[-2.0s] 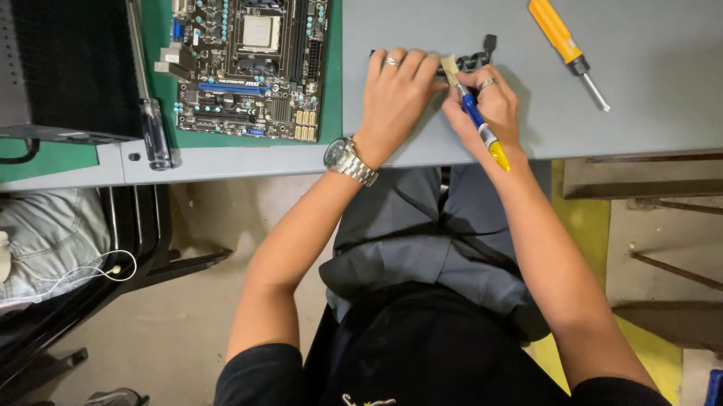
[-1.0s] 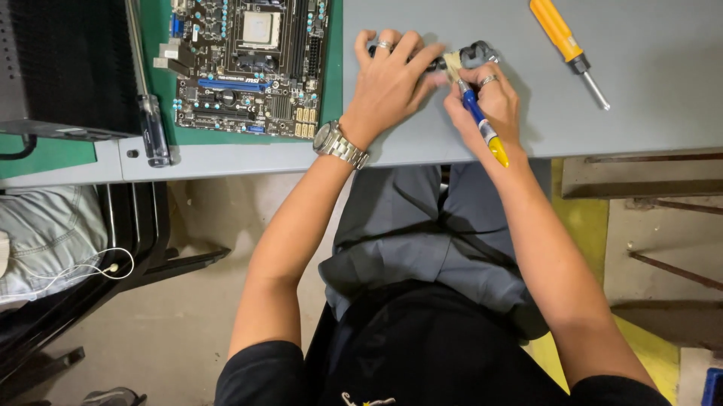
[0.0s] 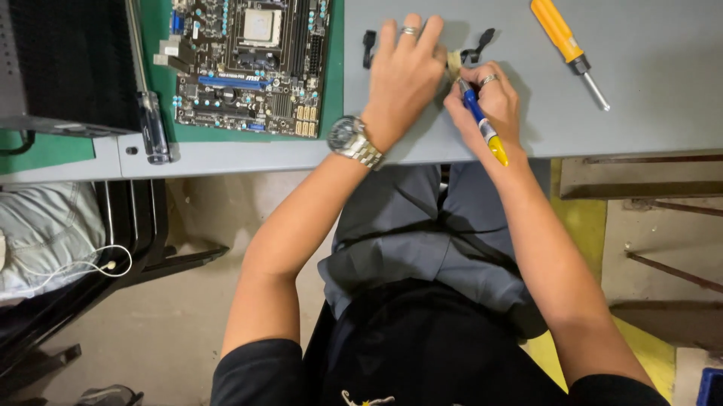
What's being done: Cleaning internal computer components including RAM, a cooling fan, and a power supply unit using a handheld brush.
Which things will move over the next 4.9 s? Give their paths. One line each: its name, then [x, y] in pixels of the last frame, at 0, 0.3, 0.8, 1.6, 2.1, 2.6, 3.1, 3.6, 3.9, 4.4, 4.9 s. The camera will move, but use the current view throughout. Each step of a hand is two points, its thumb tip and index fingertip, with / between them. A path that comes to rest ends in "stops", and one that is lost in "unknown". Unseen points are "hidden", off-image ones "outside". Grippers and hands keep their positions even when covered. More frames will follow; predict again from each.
blue and yellow handled paintbrush: [477, 109] [475, 108] [462, 107] [470, 105] [468, 104] [471, 97] [474, 100] [472, 102] [473, 103] [464, 107] [502, 57]
left hand: [431, 44]/[429, 60] [443, 59]/[437, 46] [449, 74]/[439, 46] [445, 54]/[434, 43] [450, 75]/[440, 47] [455, 51]/[437, 59] [454, 59]/[444, 49] [450, 47]/[437, 55] [453, 59]/[448, 46] [452, 53]/[441, 57] [452, 69]/[444, 54]
right hand: [458, 90]/[467, 87] [456, 90]/[464, 79] [457, 86]/[451, 62] [458, 85]/[451, 65] [456, 82]/[454, 59] [459, 78]/[456, 53] [460, 81]/[454, 57] [460, 79]/[456, 58] [460, 81]/[457, 56] [460, 82]/[459, 57] [471, 67]/[460, 70]

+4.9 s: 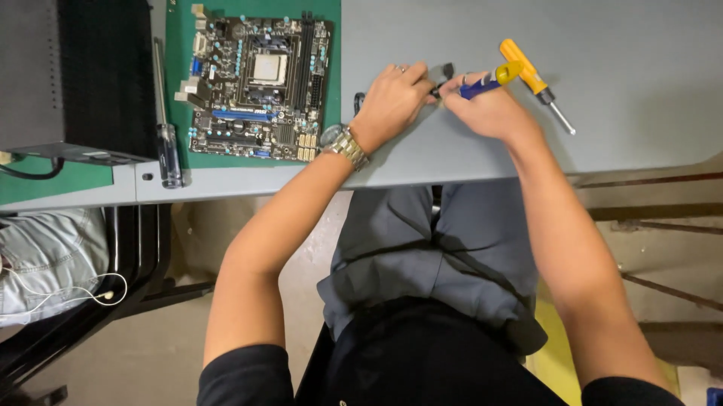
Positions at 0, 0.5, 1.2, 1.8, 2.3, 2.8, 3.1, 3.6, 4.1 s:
blue and yellow handled paintbrush: [477, 88] [512, 134] [589, 200] [603, 217] [613, 234] [639, 262] [645, 275] [554, 235] [558, 222]
black coiled SATA cable: [429, 92] [433, 98] [480, 174] [485, 207] [488, 211] [485, 251] [485, 256] [458, 203] [452, 188]
left hand: [435, 99]/[428, 87] [433, 105]/[425, 86] [487, 182]/[491, 169] [478, 209]/[478, 198] [472, 221]/[475, 198] [471, 227]/[471, 244] [480, 235]/[474, 245] [472, 220]/[469, 174] [445, 203]/[451, 181]
right hand: [450, 97]/[442, 100] [473, 107]/[487, 90] [517, 174]/[562, 148] [531, 197]/[572, 179] [548, 201]/[596, 197] [584, 246]/[630, 227] [587, 259]/[638, 236] [481, 200]/[510, 186] [502, 179]/[529, 177]

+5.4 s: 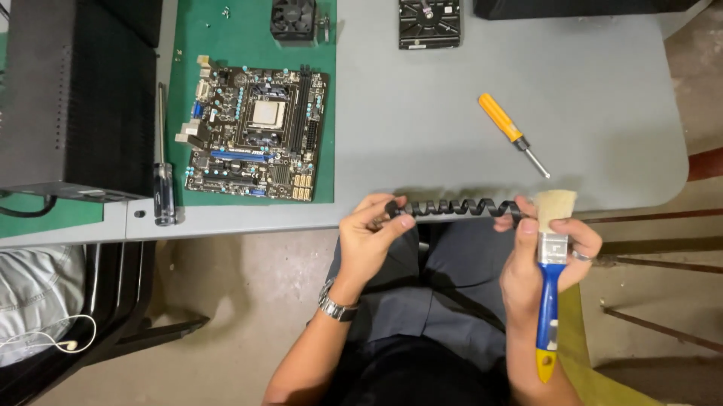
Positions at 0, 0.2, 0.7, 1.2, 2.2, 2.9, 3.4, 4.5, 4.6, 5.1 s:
blue and yellow handled paintbrush: [550, 284] [539, 278] [511, 278] [494, 278] [466, 201] [457, 203] [482, 196] [555, 214] [579, 217] [551, 239]
black coiled SATA cable: [455, 208] [446, 208] [435, 219] [416, 211] [390, 163] outside outside hidden hidden hidden
green RAM stick: hidden hidden hidden hidden hidden outside hidden [440, 173] [439, 172] [433, 185]
left hand: [411, 218]/[400, 200] [410, 217]/[402, 197] [426, 226]/[421, 205] [421, 223]/[418, 202] [388, 179]/[384, 165] [379, 40]/[373, 2] unknown
right hand: [528, 216]/[556, 228] [512, 215]/[538, 221] [480, 215]/[501, 221] [454, 224]/[478, 227] [412, 174]/[437, 159] [421, 175]/[431, 164] [449, 174]/[455, 155] [517, 190]/[524, 181] [545, 204]/[537, 195] [499, 210]/[513, 202]

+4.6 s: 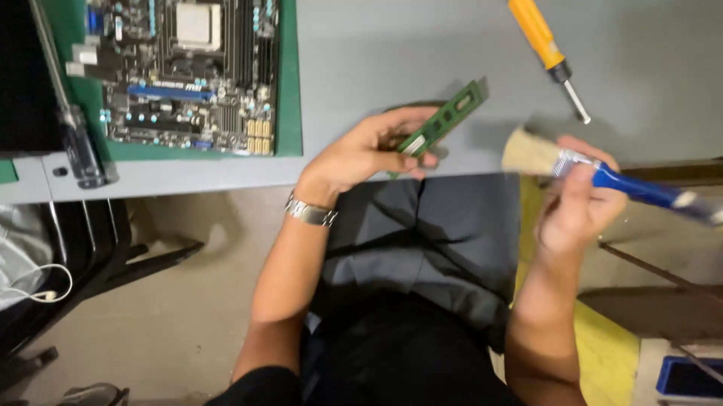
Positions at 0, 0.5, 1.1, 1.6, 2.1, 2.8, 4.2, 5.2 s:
blue and yellow handled paintbrush: [619, 183] [582, 230] [578, 181] [582, 162] [568, 147] [650, 142] [482, 204] [552, 193]
green RAM stick: [438, 126] [428, 148] [427, 130] [424, 130] [424, 130] [419, 151] [405, 132] [397, 132]
left hand: [418, 168]/[439, 114] [419, 165]/[439, 122] [414, 160]/[432, 115] [405, 164]/[429, 115] [401, 163]/[430, 109] [410, 164]/[425, 133] [400, 145]/[416, 120] [401, 142]/[404, 109]
right hand: [577, 164]/[566, 145] [516, 182]/[538, 171] [533, 130]/[547, 126] [526, 113]/[547, 103] [524, 100]/[539, 91] [608, 124]/[613, 103] [444, 183]/[454, 171] [492, 157]/[509, 134]

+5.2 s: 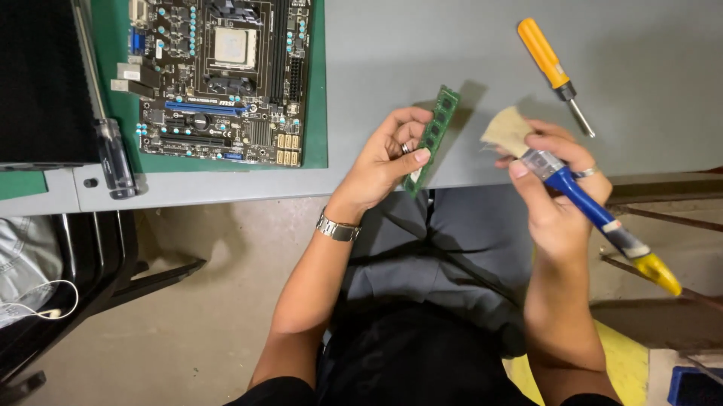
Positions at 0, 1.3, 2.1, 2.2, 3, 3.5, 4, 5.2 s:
blue and yellow handled paintbrush: [576, 195] [594, 201] [550, 198] [536, 214] [530, 234] [570, 169] [554, 208] [569, 181]
green RAM stick: [430, 140] [438, 157] [441, 161] [441, 158] [421, 137] [458, 181] [436, 178] [428, 162]
left hand: [428, 151]/[430, 120] [432, 156]/[432, 139] [438, 161]/[435, 138] [437, 159]/[430, 127] [417, 140]/[405, 129] [401, 190]/[423, 120] [434, 177]/[437, 142] [426, 159]/[439, 131]
right hand: [517, 163]/[533, 142] [520, 185]/[525, 155] [491, 188]/[494, 161] [471, 217]/[457, 200] [480, 229]/[463, 211] [492, 146]/[515, 116] [506, 174]/[490, 175] [536, 139]/[513, 128]

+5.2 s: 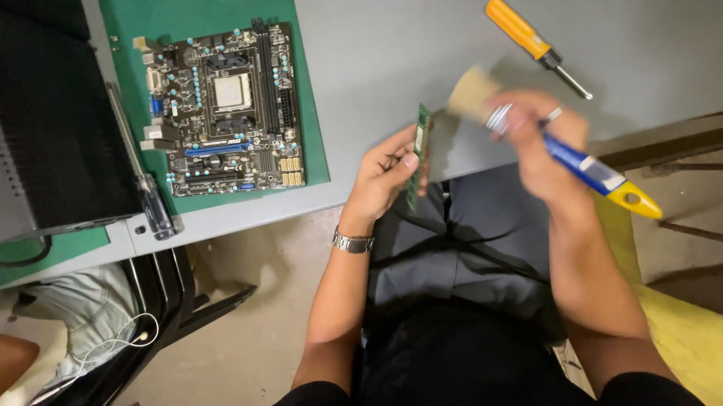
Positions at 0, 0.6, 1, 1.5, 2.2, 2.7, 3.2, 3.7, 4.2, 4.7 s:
blue and yellow handled paintbrush: [556, 149] [454, 200] [485, 160] [466, 188] [515, 146] [489, 190] [494, 160] [473, 200] [482, 187] [484, 165]
green RAM stick: [419, 158] [401, 155] stops
left hand: [415, 156]/[424, 127] [382, 132]/[416, 123] [370, 131]/[422, 124] [384, 131]/[418, 136] [385, 129]/[420, 125] [396, 127]/[421, 121] [389, 130]/[428, 127] [388, 118]/[412, 109] [396, 127]/[426, 123] [398, 131]/[426, 122]
right hand: [511, 114]/[490, 108] [406, 171]/[400, 177] [438, 124]/[427, 126] [423, 159]/[419, 165] [479, 111]/[476, 77] [433, 172]/[418, 161] [455, 125]/[449, 96] [416, 176]/[409, 161] [419, 147]/[418, 131] [415, 128]/[415, 120]

